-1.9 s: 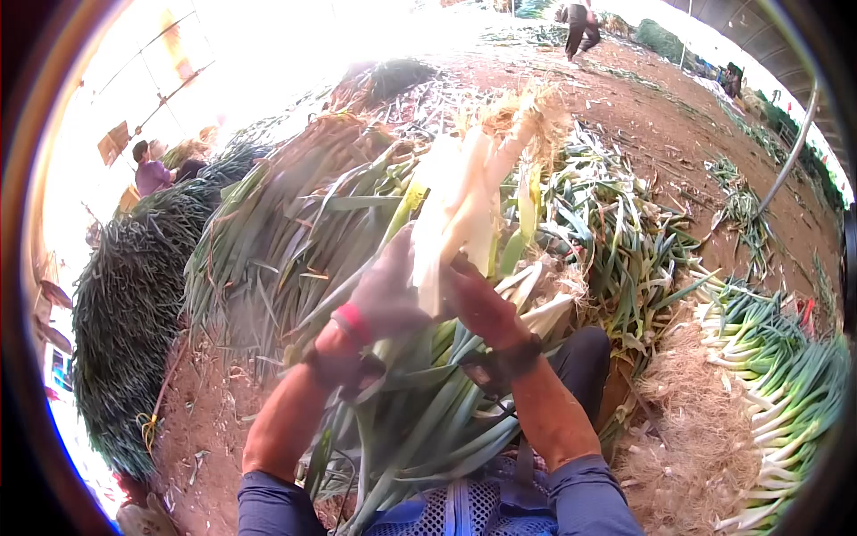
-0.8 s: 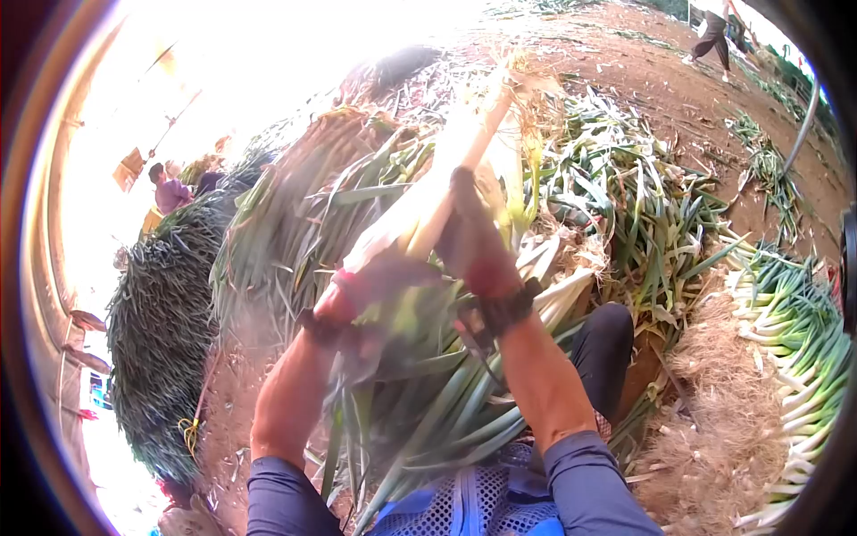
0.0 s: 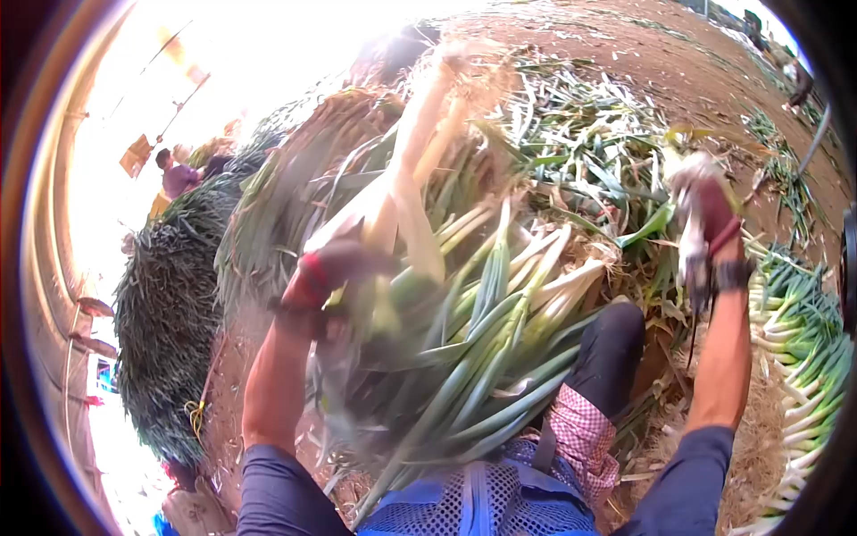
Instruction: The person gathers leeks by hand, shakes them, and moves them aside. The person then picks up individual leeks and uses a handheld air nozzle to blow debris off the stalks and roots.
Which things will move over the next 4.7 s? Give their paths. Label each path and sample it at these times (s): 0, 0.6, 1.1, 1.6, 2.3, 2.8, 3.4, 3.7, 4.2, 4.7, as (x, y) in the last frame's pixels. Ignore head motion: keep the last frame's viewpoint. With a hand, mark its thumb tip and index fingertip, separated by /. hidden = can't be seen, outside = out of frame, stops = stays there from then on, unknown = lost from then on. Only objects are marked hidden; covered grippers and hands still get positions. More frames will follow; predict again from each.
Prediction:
bunch of leeks: (382, 234) (397, 246) (432, 264) (463, 267) (451, 281) (436, 283) (439, 150) (485, 181) (794, 176) hidden
left hand: (380, 273)/(391, 247) (426, 264)/(422, 221) (451, 274)/(445, 239) (466, 294)/(454, 266) (450, 315)/(452, 281) (434, 321)/(440, 286) (430, 340)/(432, 295) (445, 295)/(474, 270) (516, 184)/(553, 147) (571, 275)/(578, 257)
right hand: (697, 186)/(686, 189) (566, 127)/(581, 114) (680, 125)/(687, 124) (517, 182)/(519, 182) (486, 249)/(453, 238) (468, 243)/(466, 238) (602, 13)/(580, 1) (682, 83)/(654, 61) unknown

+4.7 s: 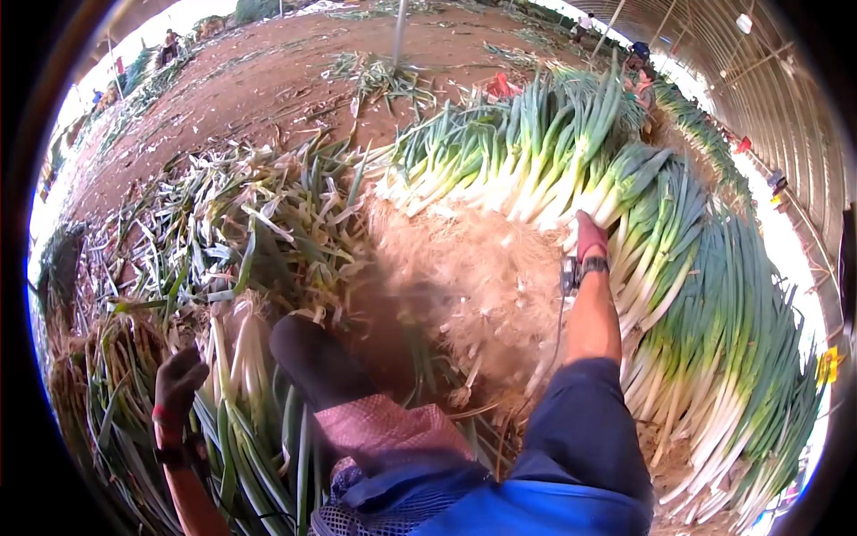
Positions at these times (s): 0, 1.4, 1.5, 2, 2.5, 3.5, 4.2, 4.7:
bunch of leeks: hidden (213, 401) (209, 401) (200, 403) (199, 404) (176, 407) (146, 438) (142, 462)
left hand: (200, 364)/(198, 346) (196, 395)/(190, 391) (196, 401)/(193, 392) (202, 420)/(196, 404) (187, 405)/(165, 398) (170, 423)/(160, 420) (163, 442)/(128, 418) (159, 460)/(136, 442)
right hand: (576, 204)/(584, 217) (203, 361)/(216, 364) (201, 357)/(211, 363) (180, 364)/(185, 370) (182, 361)/(179, 367) (171, 361)/(168, 366) (125, 412)/(122, 417) (119, 456)/(120, 456)

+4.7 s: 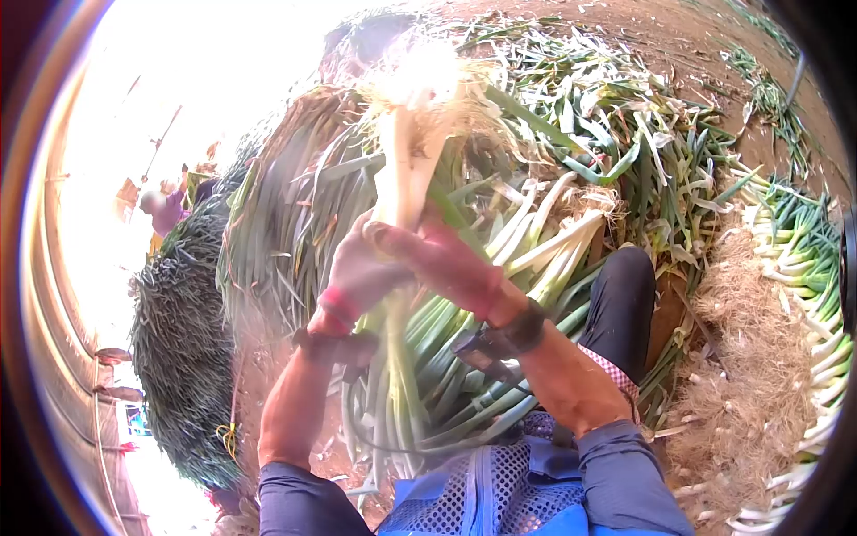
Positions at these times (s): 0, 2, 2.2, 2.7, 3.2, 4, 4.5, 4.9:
bunch of leeks: (399, 248) (345, 314) (362, 313) (383, 332) (389, 171) (606, 164) hidden hidden
left hand: (424, 261)/(403, 219) (355, 336)/(362, 303) (370, 341)/(379, 303) (388, 370)/(408, 330) (281, 329)/(262, 302) (422, 247)/(457, 237) (784, 231)/(758, 140) (555, 244)/(559, 221)
right hand: (378, 225)/(373, 222) (580, 114)/(592, 93) (473, 142)/(446, 84) (397, 296)/(382, 290) (540, 16)/(498, 1) (703, 156)/(703, 129) unknown

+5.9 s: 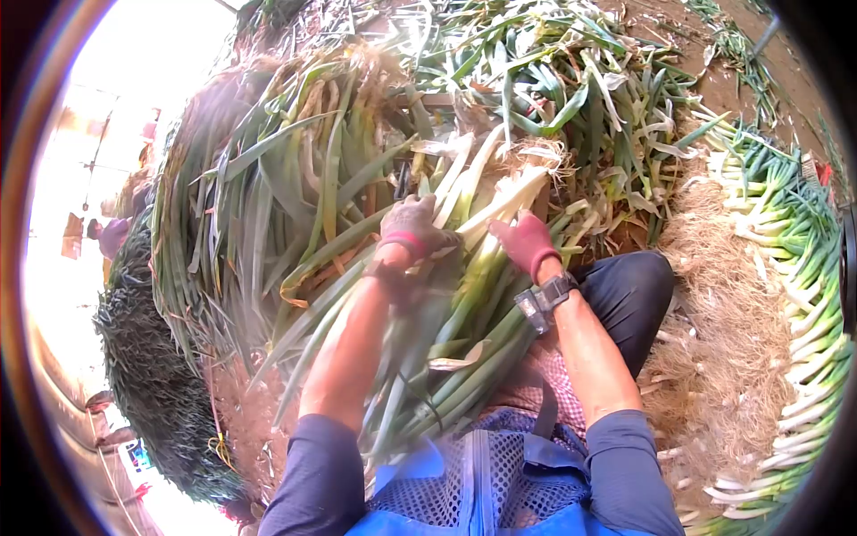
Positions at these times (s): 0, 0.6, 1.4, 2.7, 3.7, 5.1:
bunch of leeks: (462, 248) (455, 244) (459, 221) (308, 283) (280, 299) (349, 309)
left hand: (458, 235)/(429, 199) (468, 228)/(456, 207) (471, 188)/(457, 180) (354, 314)/(313, 222) (287, 346)/(301, 284) (340, 339)/(377, 261)
right hand: (493, 219)/(513, 219) (490, 201)/(483, 208) (474, 175)/(460, 181) (262, 158)/(263, 165) (622, 57)/(630, 52) (394, 169)/(367, 159)

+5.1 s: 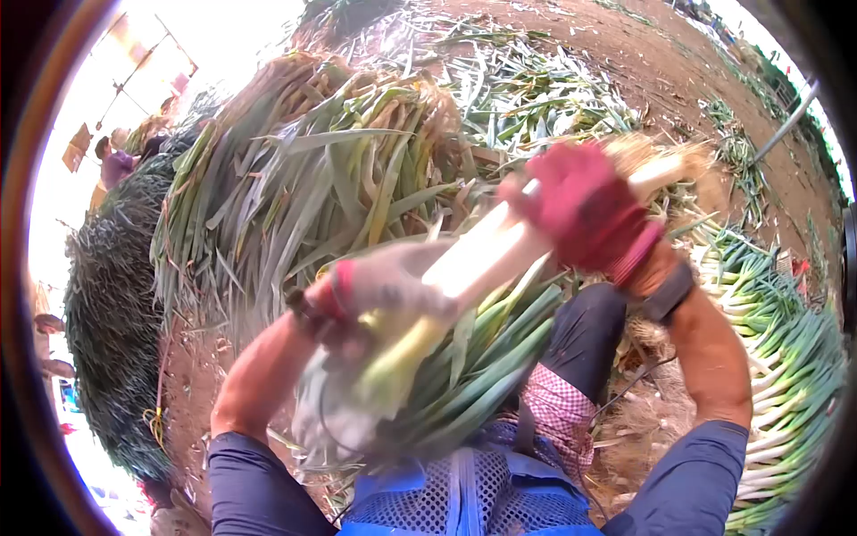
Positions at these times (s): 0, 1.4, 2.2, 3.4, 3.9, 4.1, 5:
bunch of leeks: (455, 281) (832, 236) (771, 489) hidden hidden hidden hidden
bunch of leeks: hidden hidden hidden (496, 295) (478, 289) (471, 286) (468, 286)
left hand: (451, 300)/(472, 256) (429, 267)/(429, 252) (448, 266)/(443, 262) (493, 293)/(489, 285) (456, 253)/(447, 242) (460, 261)/(447, 251) (451, 273)/(430, 268)

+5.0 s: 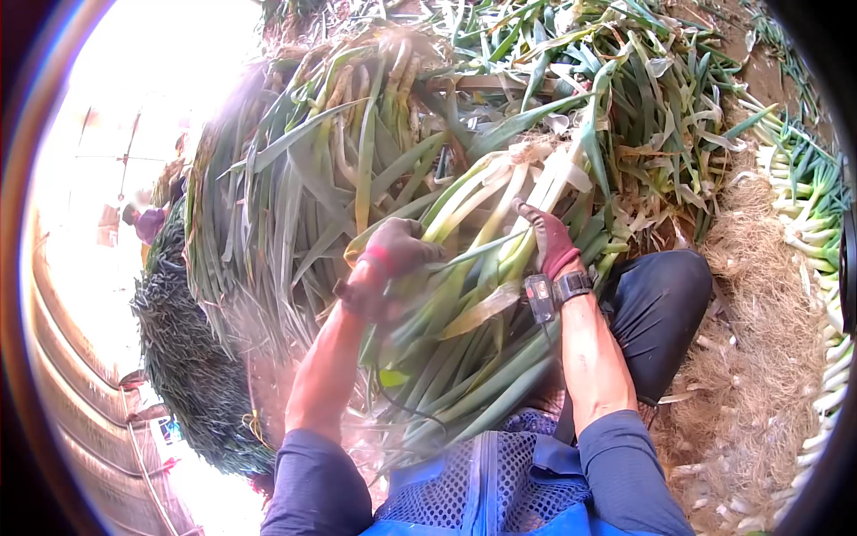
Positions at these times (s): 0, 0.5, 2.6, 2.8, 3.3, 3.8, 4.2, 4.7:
bunch of leeks: (475, 255) (468, 254) (290, 334) (283, 335) (335, 319) (356, 329) (351, 343) (424, 325)
left hand: (445, 249)/(425, 245) (454, 264)/(453, 252) (299, 338)/(310, 281) (280, 340)/(307, 269) (348, 347)/(360, 303) (367, 363)/(375, 324) (365, 381)/(377, 337) (431, 360)/(407, 309)
right hand: (519, 200)/(509, 201) (521, 192)/(503, 185) (561, 227)/(546, 230) (567, 197)/(574, 179) (342, 204)/(310, 127) (560, 68)/outside (520, 82)/(520, 91) (420, 292)/(422, 260)

